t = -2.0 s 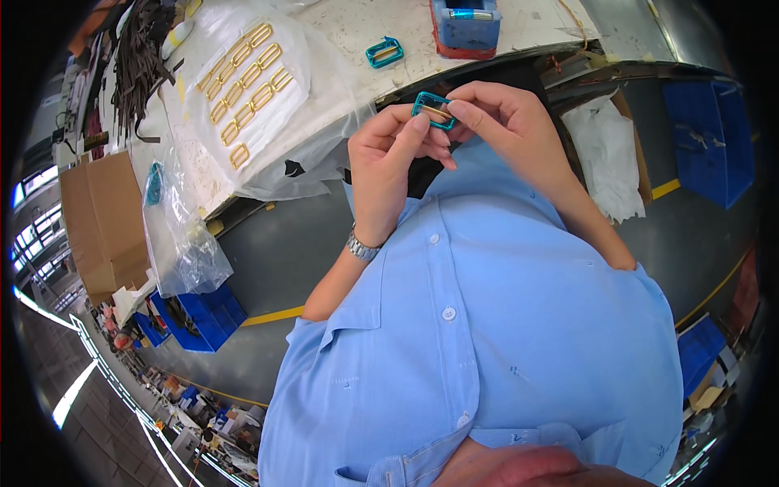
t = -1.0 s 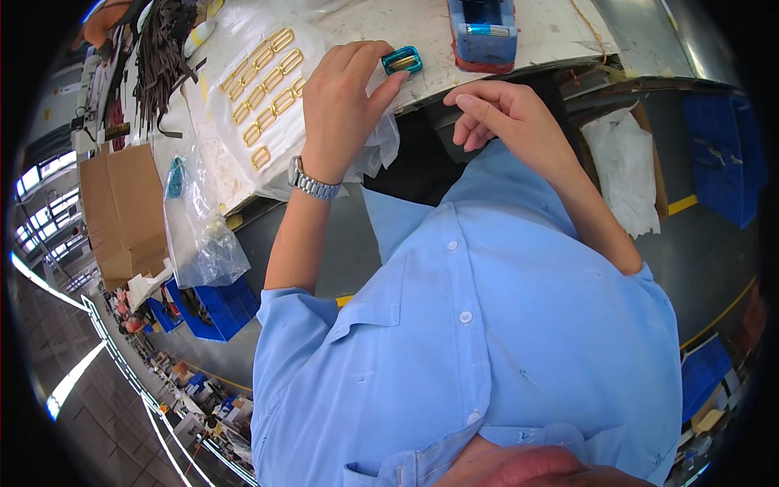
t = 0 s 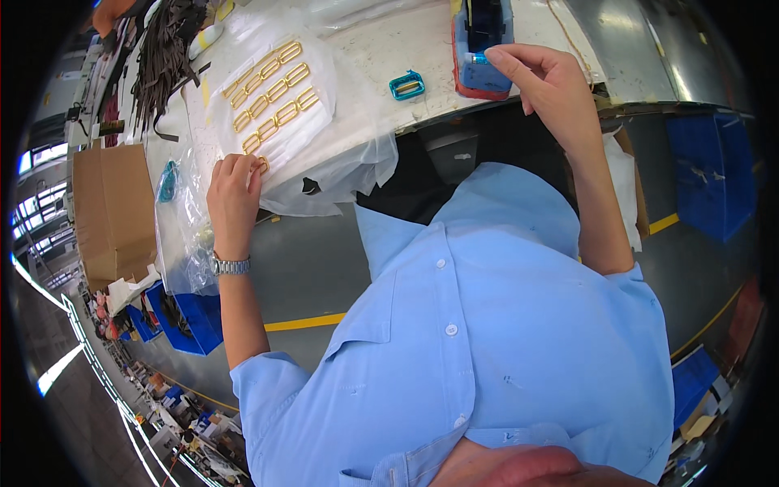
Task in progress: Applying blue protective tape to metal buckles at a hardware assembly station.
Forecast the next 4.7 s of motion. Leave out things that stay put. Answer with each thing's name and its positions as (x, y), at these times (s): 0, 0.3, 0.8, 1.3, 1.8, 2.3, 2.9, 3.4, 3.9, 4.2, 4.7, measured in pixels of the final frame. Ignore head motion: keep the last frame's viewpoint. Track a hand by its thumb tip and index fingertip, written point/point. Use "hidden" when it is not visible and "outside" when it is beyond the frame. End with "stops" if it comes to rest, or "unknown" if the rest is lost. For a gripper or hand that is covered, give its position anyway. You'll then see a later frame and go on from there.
metal slider buckle: (259, 164) (264, 163) (231, 131) (465, 118) (478, 119) (482, 122) (479, 115) (472, 114) (473, 97) (482, 91) (483, 93)
blue protective tape strip: (481, 57) (481, 55) (479, 48) (490, 95) (488, 86) (490, 80) (485, 77) (480, 76) (479, 68) stops
left hand: (255, 167)/(253, 163) (263, 173)/(260, 166) (232, 138)/(235, 133) (445, 108)/(449, 112) (472, 104)/(468, 114) (478, 100)/(474, 111) (466, 106)/(467, 99) (458, 100)/(467, 111) (460, 89)/(469, 106) (463, 101)/(467, 117) (471, 108)/(472, 102)
right hand: (493, 56)/(488, 52) (490, 54)/(492, 52) (488, 51)/(487, 44) (489, 133)/(478, 136) (485, 140)/(465, 130) (480, 137)/(464, 129) (480, 134)/(466, 127) (479, 150)/(464, 144) (466, 119)/(466, 81) (475, 109)/(464, 91) (475, 111)/(464, 89)

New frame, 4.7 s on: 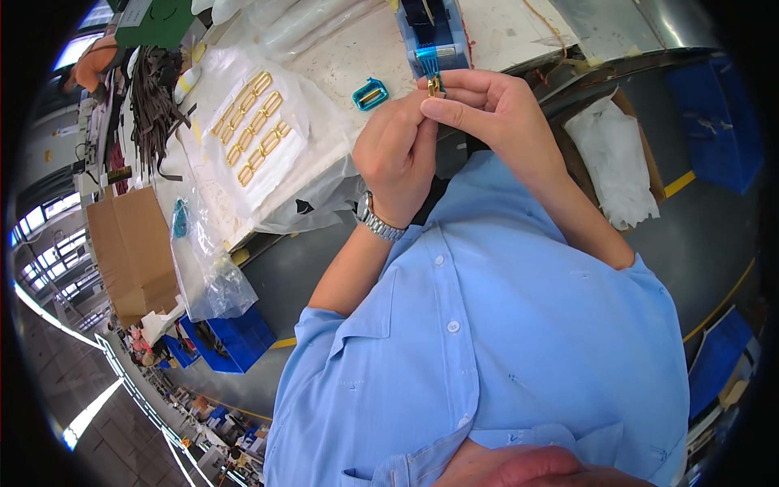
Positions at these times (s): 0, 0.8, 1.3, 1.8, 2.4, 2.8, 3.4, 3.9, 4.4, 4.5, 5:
metal slider buckle: (435, 88) (431, 82) (430, 93) (425, 92) (426, 89) (428, 83) (446, 126) (428, 145) (408, 121) (378, 99) (373, 92)
left hand: (430, 105)/(428, 99) (427, 104)/(433, 104) (433, 91)/(432, 106) (417, 80)/(410, 107) (419, 73)/(412, 92) (411, 80)/(406, 82) (443, 148)/(443, 117) (423, 165)/(420, 133) (400, 139)/(393, 110) (379, 116)/(368, 90) (361, 101)/(347, 74)
right hand: (429, 109)/(420, 88) (429, 95)/(421, 99) (445, 100)/(428, 93) (428, 117)/(417, 80) (426, 107)/(420, 79) (426, 100)/(422, 82) (451, 126)/(445, 124) (440, 134)/(427, 131) (425, 119)/(418, 115) (425, 117)/(417, 108) (459, 119)/(444, 109)

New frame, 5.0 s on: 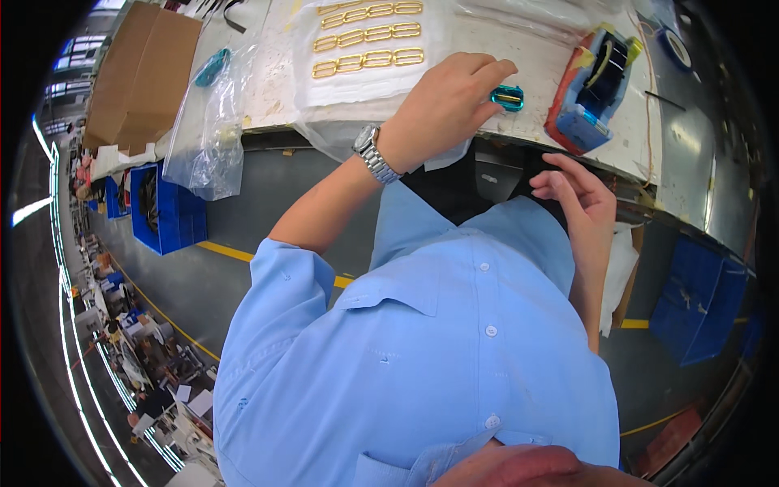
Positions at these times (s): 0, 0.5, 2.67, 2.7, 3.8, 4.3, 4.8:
metal slider buckle: (349, 63) (346, 63) (550, 162) (551, 162) (545, 159) (555, 150) (567, 143)
blue protective tape strip: (590, 118) (590, 118) (565, 129) (565, 128) (561, 120) (564, 121) (571, 123)
left hand: (494, 97)/(506, 69) (343, 71)/(343, 66) (548, 163)/(539, 164) (549, 163)/(539, 164) (538, 143)/(539, 161) (544, 141)/(539, 145) (546, 160)/(552, 150)
right hand: (556, 171)/(546, 154) (614, 121)/(602, 112) (544, 182)/(530, 174) (544, 181)/(530, 174) (537, 194)/(534, 178) (547, 164)/(553, 129) (566, 150)/(553, 137)

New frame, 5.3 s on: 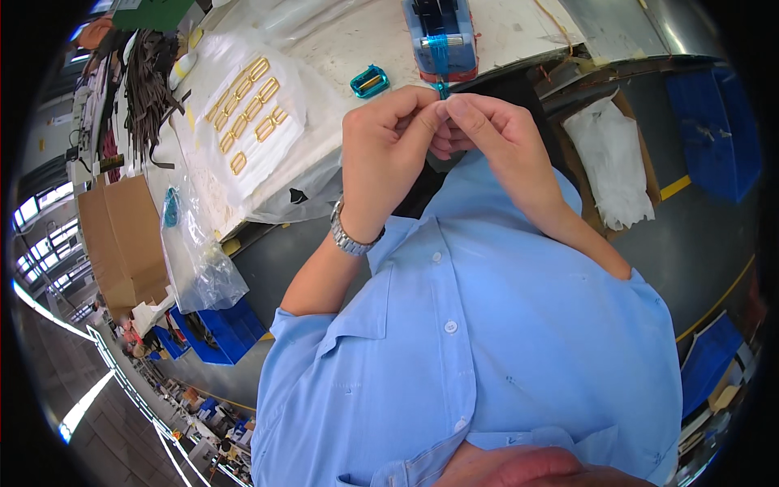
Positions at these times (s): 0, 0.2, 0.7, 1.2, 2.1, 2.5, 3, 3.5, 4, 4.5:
metal slider buckle: (442, 94) (443, 94) (432, 84) (433, 73) (438, 68) (451, 101) (422, 133) (414, 120) (363, 79) (368, 81)
blue protective tape strip: (438, 61) (439, 58) (437, 52) (437, 49) (437, 51) (437, 41) stops
left hand: (445, 109)/(446, 114) (443, 85)/(443, 102) (420, 72)/(419, 95) (426, 56)/(410, 78) (443, 94)/(437, 84) (453, 130)/(448, 122) (404, 127)/(421, 135) (406, 126)/(402, 123) (358, 78)/(352, 78) (361, 76)/(353, 69)
right hand: (454, 103)/(433, 120) (455, 106)/(433, 106) (430, 109)/(424, 75) (429, 92)/(423, 67) (436, 82)/(431, 73) (456, 107)/(447, 107) (443, 100)/(433, 134) (423, 118)/(415, 132) (422, 138)/(413, 144) (467, 95)/(450, 93)

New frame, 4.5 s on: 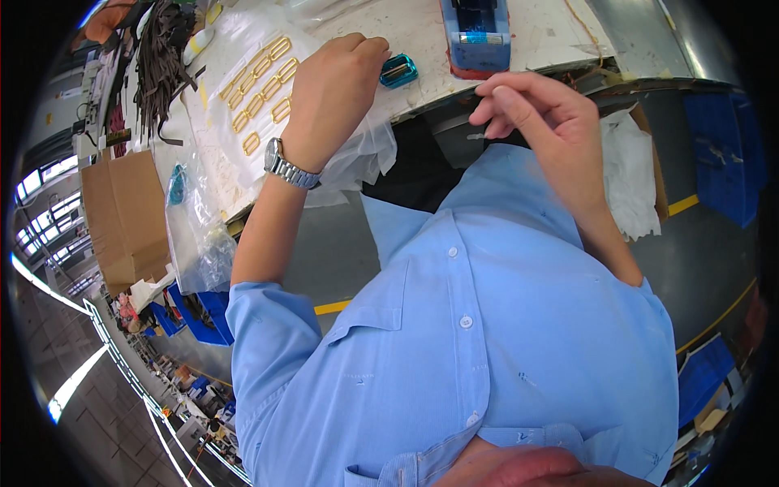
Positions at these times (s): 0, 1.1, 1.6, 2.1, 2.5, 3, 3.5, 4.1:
metal slider buckle: (281, 108) hidden (276, 108) (318, 91) (463, 110) (472, 112) stops
blue protective tape strip: (476, 38) (485, 22) (482, 87) (479, 88) (467, 71) (467, 64) stops
left hand: (389, 64)/(381, 56) (348, 76)/(334, 50) (282, 114)/(279, 109) (289, 96)/(303, 88) (455, 104)/(460, 104) (461, 104)/(464, 105) (464, 103)/(469, 109) (459, 100)/(470, 104)
right hand: (502, 95)/(483, 91) (485, 27)/(482, 25) (489, 121)/(484, 131) (485, 134)/(470, 130) (479, 132)/(463, 129) (476, 134)/(460, 129) (474, 126)/(459, 123) (480, 130)/(461, 127)

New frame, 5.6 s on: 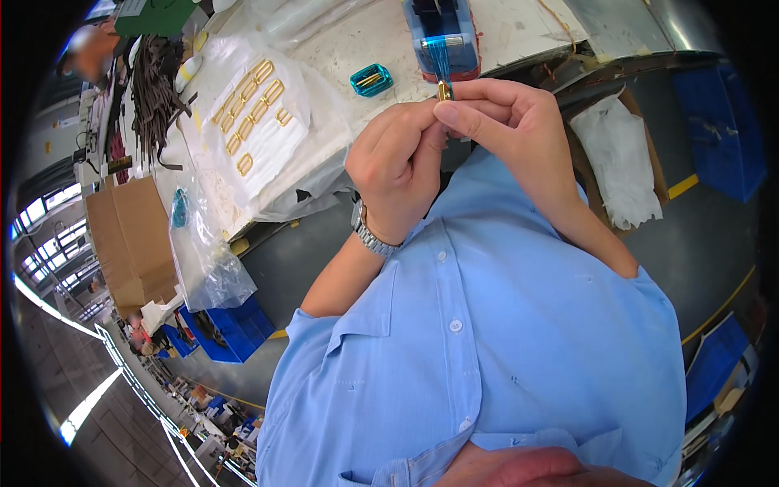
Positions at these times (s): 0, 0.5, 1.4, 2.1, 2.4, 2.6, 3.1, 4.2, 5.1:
metal slider buckle: (444, 94) (442, 87) (438, 87) (431, 80) (436, 75) (442, 69) (438, 139) (365, 72) (362, 77)
blue protective tape strip: (439, 61) (432, 56) (430, 53) (427, 51) (429, 52) (434, 48) (438, 40) stops
left hand: (436, 113)/(442, 108) (441, 77)/(443, 90) (426, 74)/(411, 99) (413, 61)/(418, 80) (409, 83)/(411, 71) (429, 98)/(434, 64) (433, 160)/(425, 123) (368, 87)/(351, 67) (248, 169)/(244, 168)
right hand: (445, 109)/(442, 99) (450, 96)/(438, 81) (434, 103)/(427, 82) (427, 98)/(429, 71) (433, 90)/(431, 78) (435, 84)/(427, 80) (454, 130)/(440, 122) (448, 137)/(432, 131) (461, 24)/(453, 31)

